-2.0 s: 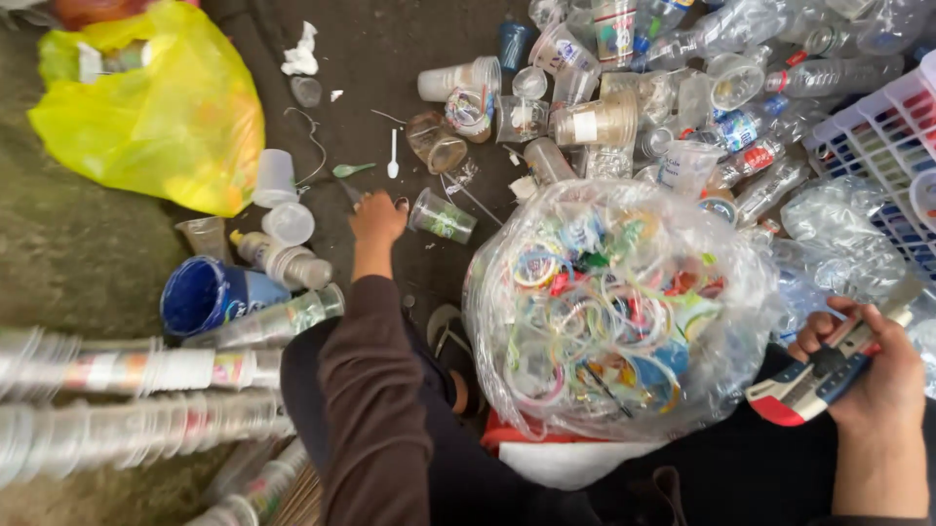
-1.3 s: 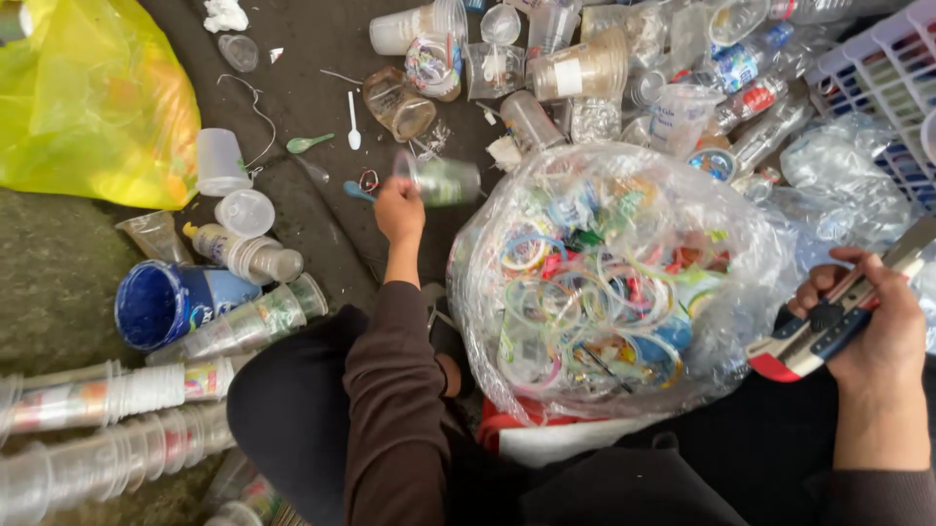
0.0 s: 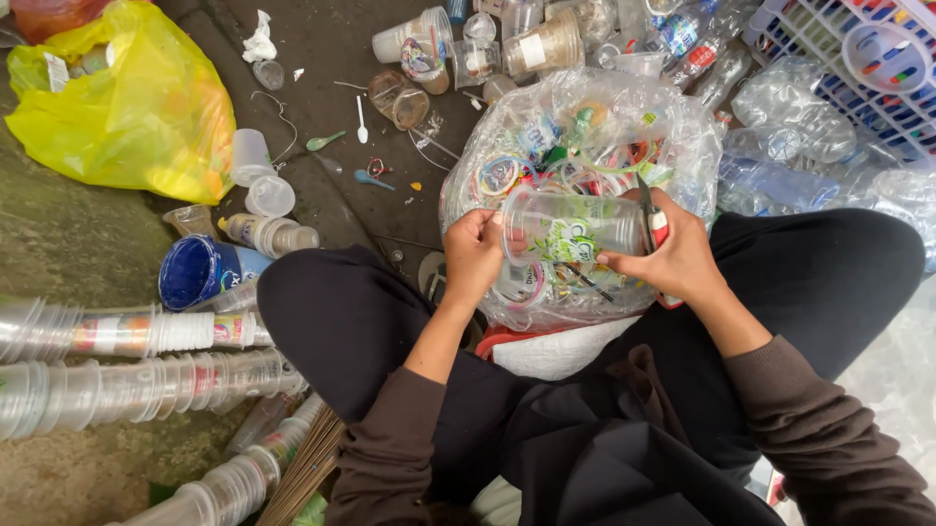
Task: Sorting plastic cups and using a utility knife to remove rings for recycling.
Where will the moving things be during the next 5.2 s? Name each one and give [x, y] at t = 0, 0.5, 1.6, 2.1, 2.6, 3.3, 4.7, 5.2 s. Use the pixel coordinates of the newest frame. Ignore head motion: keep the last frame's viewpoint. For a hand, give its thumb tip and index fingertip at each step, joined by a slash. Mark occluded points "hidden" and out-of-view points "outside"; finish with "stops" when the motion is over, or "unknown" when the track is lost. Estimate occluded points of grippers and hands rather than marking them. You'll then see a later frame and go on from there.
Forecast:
clear plastic cup with green print: [573, 231] [536, 241] [574, 117] [564, 209] [569, 200] [554, 203] [557, 230] [567, 224]
red and black utility knife: [655, 237] [642, 255] [664, 153] [635, 199] [620, 234] [646, 237] [639, 234] [637, 231]
left hand: [499, 218]/[511, 221] [487, 203]/[501, 209] [540, 229]/[486, 222] [523, 201]/[533, 206] [578, 205]/[579, 211] [569, 220]/[567, 227] [574, 269]/[571, 192] [589, 264]/[573, 175]
right hand: [602, 263]/[624, 205] [599, 291]/[612, 227] [621, 145]/[632, 136] [598, 186]/[612, 173] [607, 233]/[615, 221] [599, 220]/[614, 182] [628, 238]/[608, 198] [623, 235]/[610, 194]

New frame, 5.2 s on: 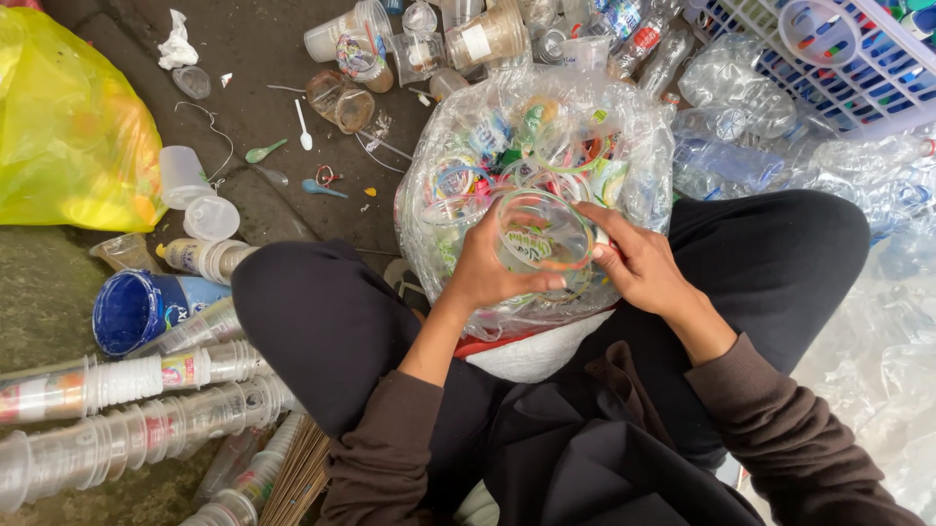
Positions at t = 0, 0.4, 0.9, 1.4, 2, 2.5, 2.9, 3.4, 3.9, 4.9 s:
clear plastic cup with green print: [535, 243] [521, 268] [530, 247] [522, 267] [536, 286] [530, 256] [528, 282] [524, 306] [520, 313] [547, 302]
red and black utility knife: [607, 244] [602, 248] [605, 245] [601, 252] [595, 265] [597, 244] [596, 253] [589, 260] [579, 252] [569, 236]
left hand: [562, 285]/[536, 191] [532, 278]/[556, 223] [547, 282]/[533, 204] [539, 295]/[551, 228] [535, 312]/[568, 273] [543, 300]/[541, 210] [531, 311]/[559, 250] [510, 314]/[577, 278] [514, 313]/[553, 290] [540, 269]/[559, 279]
right hand: [593, 250]/[576, 208] [598, 253]/[567, 217] [598, 254]/[573, 212] [594, 265]/[572, 225] [593, 268]/[556, 230] [586, 249]/[567, 209] [592, 260]/[566, 222] [591, 265]/[551, 229] [582, 254]/[548, 241] [560, 234]/[551, 211]

